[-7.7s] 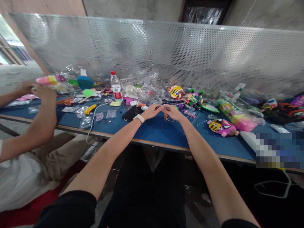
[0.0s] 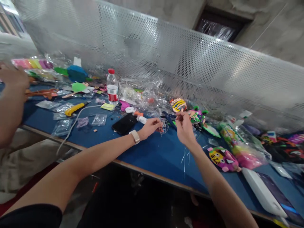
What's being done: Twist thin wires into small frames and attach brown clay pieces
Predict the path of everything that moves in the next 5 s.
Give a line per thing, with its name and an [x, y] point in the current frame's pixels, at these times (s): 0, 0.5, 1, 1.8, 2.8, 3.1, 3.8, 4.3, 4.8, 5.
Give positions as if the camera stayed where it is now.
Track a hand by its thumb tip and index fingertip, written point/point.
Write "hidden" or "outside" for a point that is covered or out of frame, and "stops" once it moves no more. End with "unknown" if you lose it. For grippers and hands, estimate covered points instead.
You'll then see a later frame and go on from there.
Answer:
small round wire frame: [163, 127] [162, 123] [158, 123] [164, 130] [164, 129] [164, 129] [164, 129] [165, 129] stops
small brown clay piece: [160, 125] [159, 124] [160, 125] [161, 127] [161, 127] [161, 126] [165, 126] [165, 127] [167, 128] [167, 129]
left hand: [165, 123]/[160, 125] [166, 125]/[162, 128] [163, 123]/[161, 126] [167, 130]/[164, 130] [167, 130]/[165, 131] [165, 125]/[164, 128] [166, 125]/[163, 128] [168, 128]/[163, 129] stops
right hand: [177, 118]/[176, 114] [164, 128]/[162, 121] [161, 128]/[160, 118] [165, 127]/[165, 127] [165, 127]/[165, 126] [164, 129]/[165, 123] [164, 128]/[165, 125] [166, 127]/[167, 124] [169, 124]/[168, 127] [169, 124]/[168, 127]

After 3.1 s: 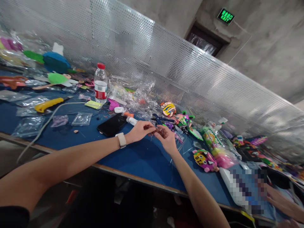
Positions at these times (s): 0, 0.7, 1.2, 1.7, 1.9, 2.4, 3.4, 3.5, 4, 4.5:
small brown clay piece: [152, 130] [156, 130] [155, 131] [157, 131] [158, 132] [157, 133] [155, 133] [155, 133] [156, 129] [156, 132]
right hand: [154, 132]/[156, 127] [154, 132]/[156, 128] [157, 131]/[157, 128] [160, 128]/[158, 130] [160, 128]/[159, 130] [159, 128]/[157, 132] [154, 132]/[154, 134] [154, 132]/[154, 134] [157, 130]/[156, 130] [156, 130]/[154, 131]

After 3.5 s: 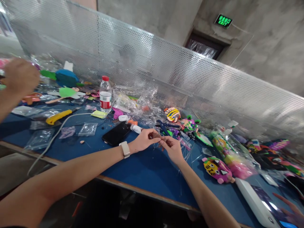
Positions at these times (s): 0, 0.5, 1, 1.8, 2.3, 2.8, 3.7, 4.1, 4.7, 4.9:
right hand: [159, 140]/[159, 141] [162, 137]/[162, 138] [161, 137]/[160, 139] [163, 136]/[161, 137] [164, 136]/[160, 135] [164, 136]/[162, 137] [165, 135]/[166, 142] stops

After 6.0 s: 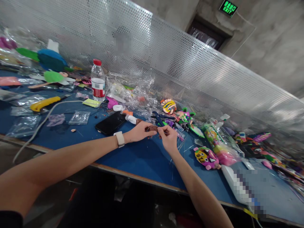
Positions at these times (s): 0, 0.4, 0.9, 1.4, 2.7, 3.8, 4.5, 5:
small round wire frame: [154, 132] [154, 132] [153, 130] [153, 131] [153, 130] [151, 143] stops
small brown clay piece: [153, 129] [152, 129] [150, 126] [150, 127] [154, 127] [150, 140] stops
left hand: [158, 133]/[153, 135] [160, 132]/[153, 134] [157, 127]/[155, 129] [157, 127]/[154, 129] [155, 121]/[151, 127] [155, 138]/[155, 140] [170, 149]/[173, 148] [144, 128]/[143, 124]
right hand: [158, 126]/[159, 132] [155, 127]/[157, 131] [157, 127]/[156, 130] [155, 128]/[155, 131] [159, 127]/[159, 129] [160, 127]/[160, 133] [169, 124]/[167, 128] [162, 126]/[161, 126]

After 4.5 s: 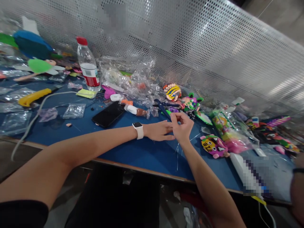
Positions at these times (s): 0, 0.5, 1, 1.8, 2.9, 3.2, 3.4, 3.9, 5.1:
brown clay in clear wrapper: [143, 113] [146, 113] [152, 111] [155, 115] [152, 110] [153, 113] [155, 114] [149, 109] hidden
left hand: [173, 139]/[176, 137] [145, 117]/[144, 113] [153, 115]/[155, 110] [155, 118]/[161, 110] [151, 112]/[154, 109] [153, 115]/[156, 112] [155, 116]/[158, 114] [142, 107]/[146, 105] [155, 117]/[161, 112]
right hand: [172, 112]/[170, 117] [164, 116]/[163, 115] [161, 109]/[159, 109] [158, 118]/[158, 114] [166, 111]/[166, 108] [161, 114]/[161, 113] [159, 115]/[159, 114] unknown

